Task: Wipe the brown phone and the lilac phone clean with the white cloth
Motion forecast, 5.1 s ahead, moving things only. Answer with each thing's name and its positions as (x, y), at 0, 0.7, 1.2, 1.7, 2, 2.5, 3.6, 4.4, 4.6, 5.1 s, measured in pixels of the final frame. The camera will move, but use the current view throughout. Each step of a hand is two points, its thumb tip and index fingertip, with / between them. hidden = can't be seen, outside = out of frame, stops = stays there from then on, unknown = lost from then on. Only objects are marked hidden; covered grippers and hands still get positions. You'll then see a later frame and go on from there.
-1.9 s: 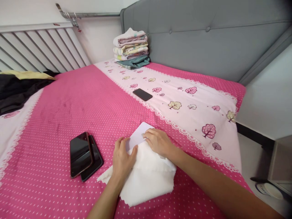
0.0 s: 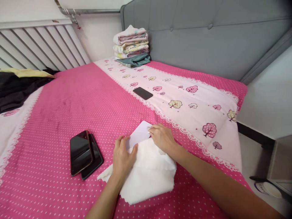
white cloth: (147, 170) (147, 170) (147, 170) (147, 169) (147, 170) (147, 169) (147, 169) (144, 169) (143, 170) (147, 164)
left hand: (134, 144)/(129, 137) (134, 144)/(130, 137) (135, 144)/(130, 137) (134, 144)/(130, 137) (134, 144)/(130, 137) (134, 144)/(130, 138) (134, 144)/(129, 138) (129, 132)/(122, 127) (130, 112)/(127, 111) (143, 91)/(143, 94)

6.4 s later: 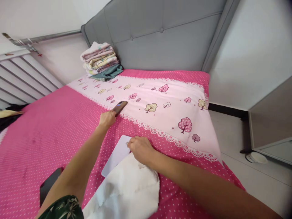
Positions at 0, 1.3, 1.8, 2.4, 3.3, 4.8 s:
white cloth: (127, 187) (132, 195) stops
brown phone with dark screen: (119, 109) (114, 114) stops
left hand: (118, 116)/(116, 117) (110, 182)/(108, 173) (108, 184)/(109, 179) (102, 189)/(107, 190) (103, 188)/(106, 187) (103, 188)/(107, 187)
right hand: (135, 149)/(130, 149) (132, 150)/(130, 151) (131, 152)/(130, 155) (133, 147)/(133, 149) (131, 151)/(130, 153) (133, 148)/(133, 150)

